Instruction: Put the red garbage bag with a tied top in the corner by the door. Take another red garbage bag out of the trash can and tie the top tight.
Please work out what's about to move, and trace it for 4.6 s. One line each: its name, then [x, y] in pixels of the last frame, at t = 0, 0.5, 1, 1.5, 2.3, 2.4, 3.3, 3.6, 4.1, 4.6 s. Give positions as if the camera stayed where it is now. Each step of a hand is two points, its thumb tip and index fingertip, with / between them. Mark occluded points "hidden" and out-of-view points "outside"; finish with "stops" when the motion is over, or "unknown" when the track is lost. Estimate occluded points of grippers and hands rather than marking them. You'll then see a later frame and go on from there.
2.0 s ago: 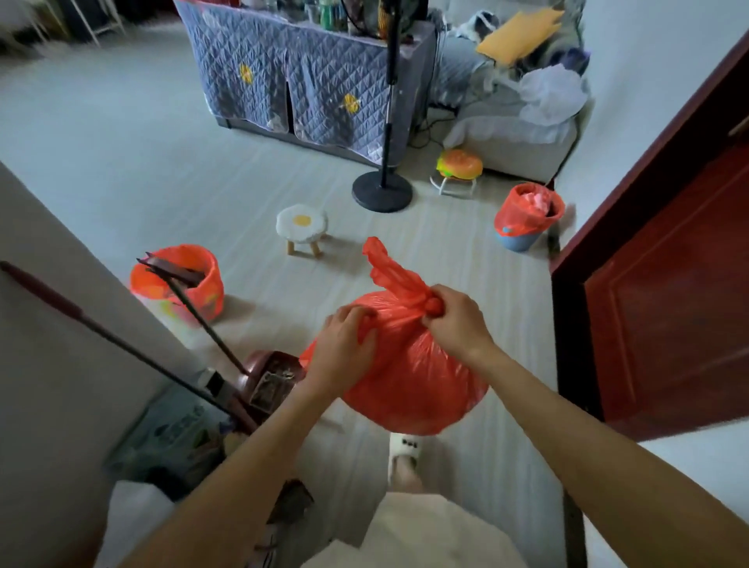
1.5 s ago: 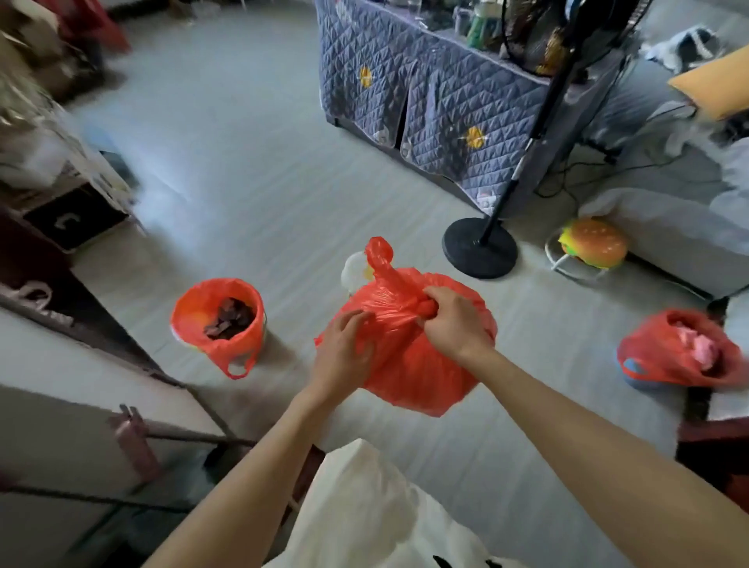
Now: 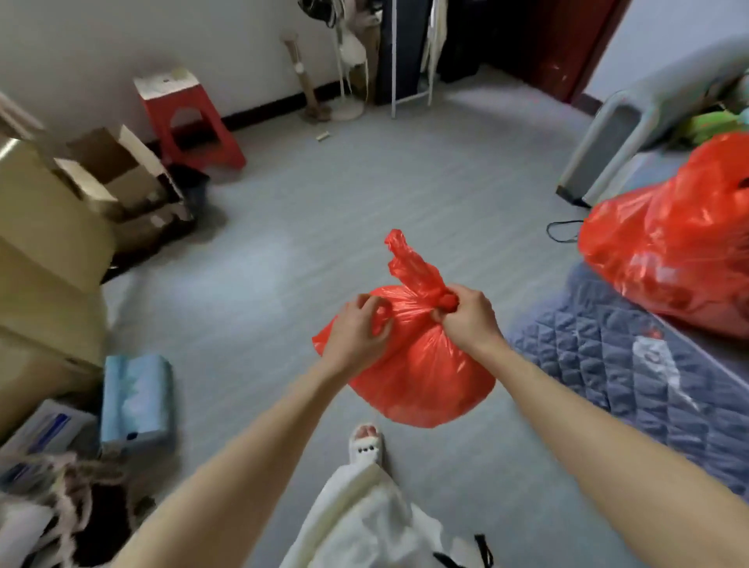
red plastic garbage bag: [412, 361] [443, 145] [493, 53] [570, 21] [633, 63] [633, 81] [615, 127] [615, 127] [615, 127] hidden
left hand: [390, 320]/[388, 308] [436, 85]/[431, 97] [494, 0]/[490, 14] outside [635, 40]/[643, 42] [630, 59]/[638, 60] [636, 67]/[637, 73] [658, 31]/[658, 38] [594, 45]/[594, 56] [510, 74]/[506, 85]
right hand: [433, 312]/[429, 298] [458, 87]/[458, 82] [509, 3]/[511, 2] outside [649, 37]/[651, 42] [644, 58]/[646, 62] [645, 75]/[642, 80] [657, 40]/[654, 45] [571, 48]/[572, 55] [482, 70]/[486, 79]

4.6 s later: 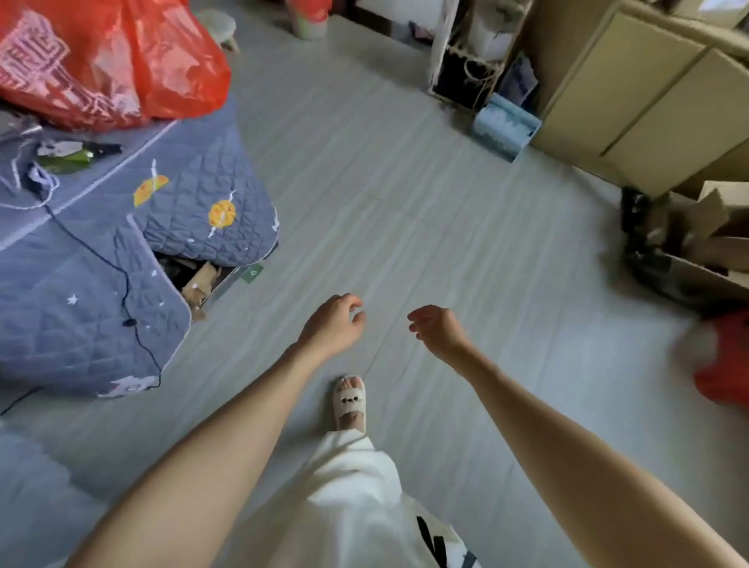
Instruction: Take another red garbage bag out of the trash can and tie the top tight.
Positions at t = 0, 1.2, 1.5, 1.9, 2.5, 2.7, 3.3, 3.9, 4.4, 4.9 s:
red plastic garbage bag: [309, 8] [309, 8] [309, 8] [309, 8] [309, 8] [309, 8] [310, 8] outside outside outside
left hand: [360, 312]/[358, 303] outside outside outside outside outside outside outside outside outside
right hand: [422, 323]/[405, 320] outside outside outside outside outside outside outside outside outside

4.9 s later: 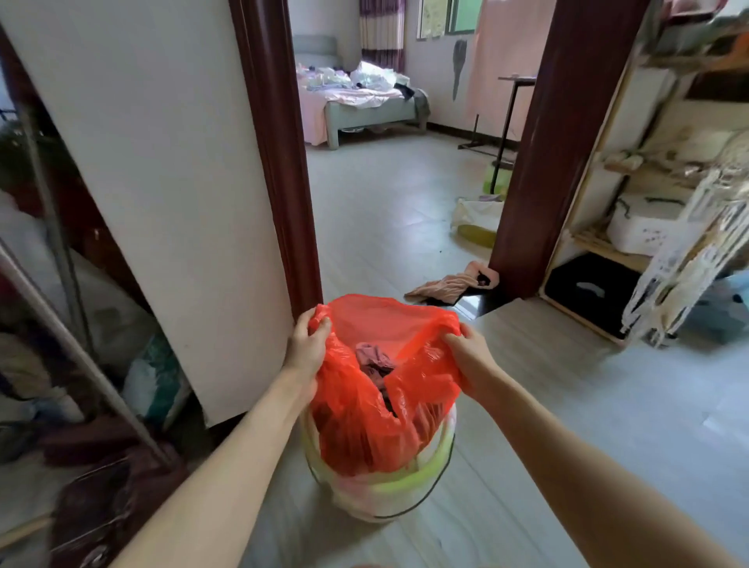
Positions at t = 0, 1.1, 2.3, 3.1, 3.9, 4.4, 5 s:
red plastic garbage bag: [383, 389] outside outside outside [636, 553] [619, 553] outside
left hand: [329, 320]/[330, 306] [610, 413]/[627, 401] [655, 452]/[606, 388] [631, 454]/[636, 471] [596, 483]/[603, 490] [597, 496]/[602, 496] [597, 477]/[622, 512]
right hand: [444, 341]/[435, 332] outside outside [709, 565]/[717, 556] [702, 505]/[737, 507] [708, 543]/[695, 530] [654, 543]/[650, 558]

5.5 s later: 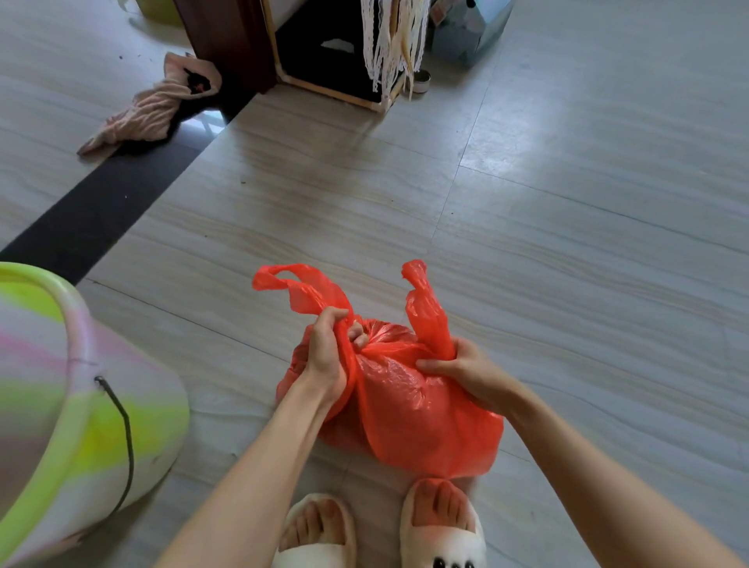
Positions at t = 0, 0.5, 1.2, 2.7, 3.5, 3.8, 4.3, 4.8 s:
red plastic garbage bag: [400, 396] [393, 394] [398, 417] [396, 424] [391, 422] [385, 421] stops
left hand: [349, 311]/[342, 327] [357, 319]/[370, 328] [384, 328]/[374, 319] [390, 372]/[398, 351] [378, 345]/[374, 346] [367, 344]/[361, 346] [379, 355]/[368, 354] [393, 378]/[384, 353]
right hand: [413, 365]/[410, 353] [417, 316]/[411, 323] [408, 335]/[414, 340] [400, 343]/[402, 328] [404, 375]/[392, 359] [389, 369]/[379, 356] [402, 374]/[405, 378] [401, 365]/[396, 356]

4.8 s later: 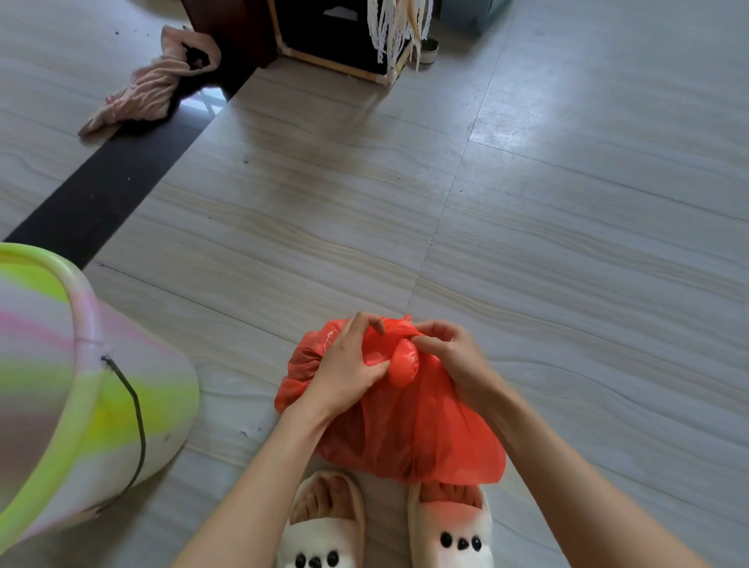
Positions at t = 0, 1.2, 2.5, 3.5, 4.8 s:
red plastic garbage bag: [393, 405] [394, 412] [377, 370] [376, 368] [375, 402]
left hand: [400, 357]/[391, 332] [332, 330]/[358, 328] [261, 328]/[283, 339] [340, 318]/[337, 314] [388, 337]/[370, 357]
right hand: [408, 344]/[403, 335] [431, 385]/[430, 393] [493, 326]/[490, 324] [421, 316]/[405, 324] [424, 324]/[388, 282]

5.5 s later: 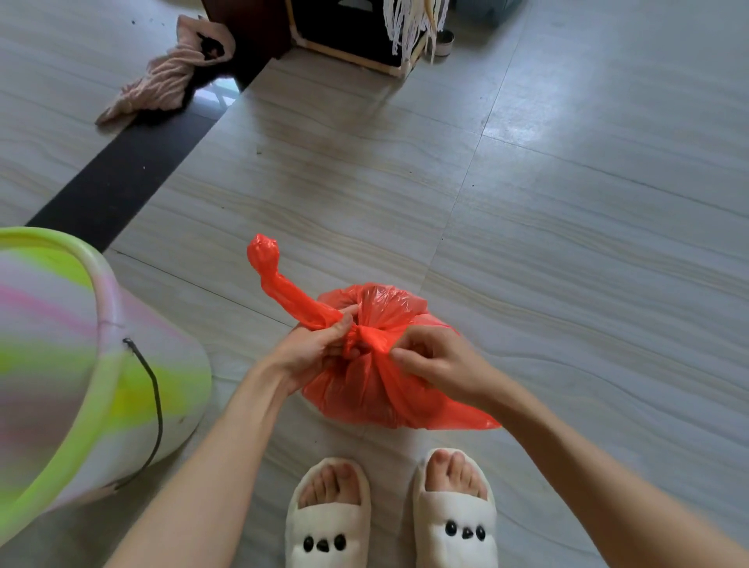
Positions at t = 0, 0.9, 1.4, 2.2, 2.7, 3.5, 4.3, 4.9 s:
red plastic garbage bag: [380, 361] [370, 377] [355, 357] [357, 369] [353, 364] [357, 373] [356, 375] [371, 378]
left hand: [354, 315]/[367, 305] [369, 361]/[369, 348] [354, 336]/[349, 320] [354, 342]/[355, 331] [348, 332]/[352, 329] [343, 355]/[345, 353] [305, 310]/[312, 333] [292, 333]/[298, 354]
right hand: [390, 353]/[393, 364] [388, 342]/[381, 332] [390, 339]/[384, 335] [382, 360]/[376, 354] [373, 382]/[367, 374] [356, 361]/[360, 353] [385, 360]/[383, 356] [419, 359]/[405, 358]

